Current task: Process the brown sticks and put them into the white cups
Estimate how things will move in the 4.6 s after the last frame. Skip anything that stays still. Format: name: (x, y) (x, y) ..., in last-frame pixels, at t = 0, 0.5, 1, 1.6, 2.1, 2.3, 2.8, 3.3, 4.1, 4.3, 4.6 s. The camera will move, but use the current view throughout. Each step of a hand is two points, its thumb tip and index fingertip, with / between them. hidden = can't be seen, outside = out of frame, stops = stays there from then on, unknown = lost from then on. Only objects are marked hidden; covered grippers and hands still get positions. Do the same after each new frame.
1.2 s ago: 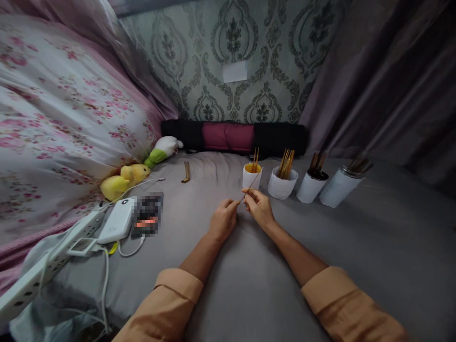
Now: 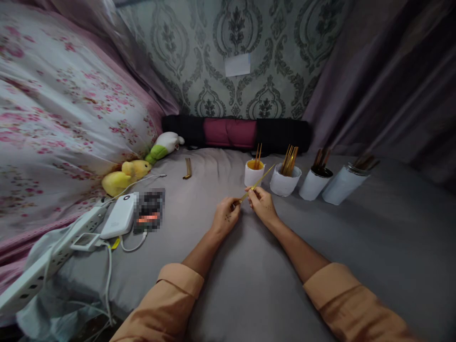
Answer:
thin golden-brown stick: (256, 184) (258, 184) (259, 184) (257, 189) (260, 192) (260, 190) (260, 189) (260, 188) (279, 152) (280, 146) (271, 145)
left hand: (240, 205)/(243, 202) (246, 206)/(248, 201) (248, 210)/(251, 204) (250, 213)/(253, 206) (250, 214)/(253, 206) (249, 213)/(253, 206) (248, 212)/(250, 205) (246, 209)/(249, 204) (239, 202)/(243, 200) stops
right hand: (250, 190)/(245, 191) (254, 188)/(250, 190) (255, 190)/(251, 193) (257, 191)/(253, 190) (268, 172)/(264, 175) (273, 164)/(269, 168) (276, 160)/(274, 165) (276, 161)/(275, 166) (304, 121)/(301, 130) (302, 114)/(300, 123) (286, 116)/(284, 122)

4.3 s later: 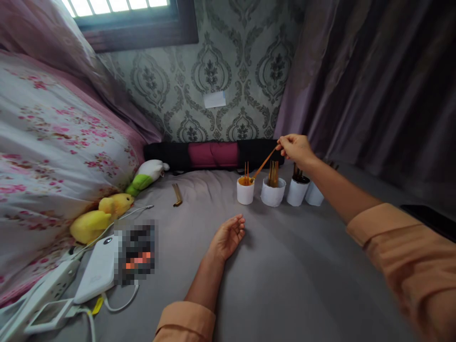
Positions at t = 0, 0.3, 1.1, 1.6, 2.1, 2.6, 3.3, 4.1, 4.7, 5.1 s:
thin golden-brown stick: (265, 162) (258, 162) (248, 171) stops
right hand: (278, 136)/(277, 143) (266, 138)/(265, 143) (245, 156)/(243, 159) (243, 161)/(241, 165) (242, 163)/(240, 165) (243, 162)/(241, 163) (245, 163)/(243, 161) (248, 159)/(246, 158) (255, 157)/(253, 162) (258, 166)/(255, 174)

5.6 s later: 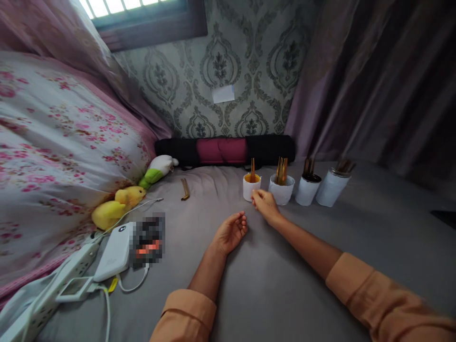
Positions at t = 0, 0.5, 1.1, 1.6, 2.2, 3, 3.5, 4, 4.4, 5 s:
left hand: (241, 215)/(243, 214) (243, 216)/(244, 213) (237, 209)/(238, 208) (206, 201)/(206, 200) (189, 197)/(187, 196) stops
right hand: (253, 190)/(250, 199) (248, 201)/(246, 211) stops

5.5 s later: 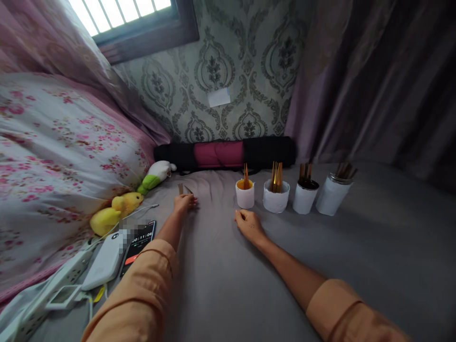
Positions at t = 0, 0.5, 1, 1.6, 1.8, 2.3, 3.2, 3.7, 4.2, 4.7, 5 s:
thin golden-brown stick: (190, 192) (196, 197) (205, 203) (214, 208) (216, 207) (223, 201) (236, 202) (239, 205) stops
left hand: (194, 196)/(194, 197) (201, 200)/(202, 199) (213, 209)/(212, 206) (226, 218)/(226, 215) (230, 221)/(230, 218) (232, 226)/(236, 220) (234, 230)/(241, 226) (234, 231)/(240, 227) (235, 230)/(241, 228) (238, 231)/(241, 228) (241, 231)/(240, 226)
right hand: (237, 211)/(236, 222) (237, 212)/(236, 222) (237, 212)/(235, 221) (236, 211)/(234, 221) (235, 211)/(234, 220) (236, 210)/(234, 216) (240, 202)/(235, 210) stops

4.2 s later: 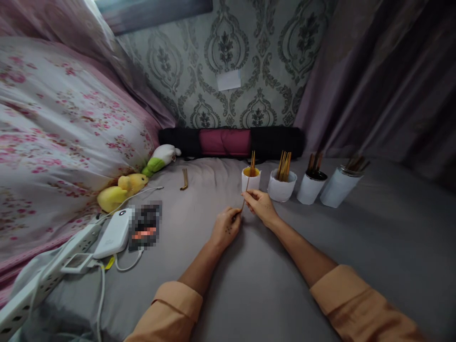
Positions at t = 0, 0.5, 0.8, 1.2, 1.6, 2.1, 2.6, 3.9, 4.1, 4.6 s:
thin golden-brown stick: (247, 191) (247, 191) (248, 191) (251, 190) (254, 189) (255, 194) (259, 192) (273, 153) (269, 152) (254, 155)
right hand: (244, 193)/(243, 196) (244, 191)/(243, 195) (246, 191)/(244, 195) (248, 191)/(247, 196) (250, 190)/(249, 194) (263, 177)/(260, 181) (274, 167)/(271, 174) (293, 122)/(291, 131) (283, 123)/(282, 131) (258, 135)/(257, 140)

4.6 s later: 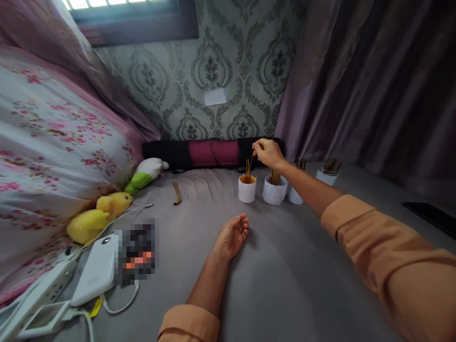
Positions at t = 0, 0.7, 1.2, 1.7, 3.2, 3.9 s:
thin golden-brown stick: (251, 163) (246, 172) stops
right hand: (254, 145)/(252, 149) (243, 159)/(242, 163) (244, 159)/(242, 161) (245, 159)/(243, 159) (257, 165)/(254, 171) (249, 199)/(246, 207)

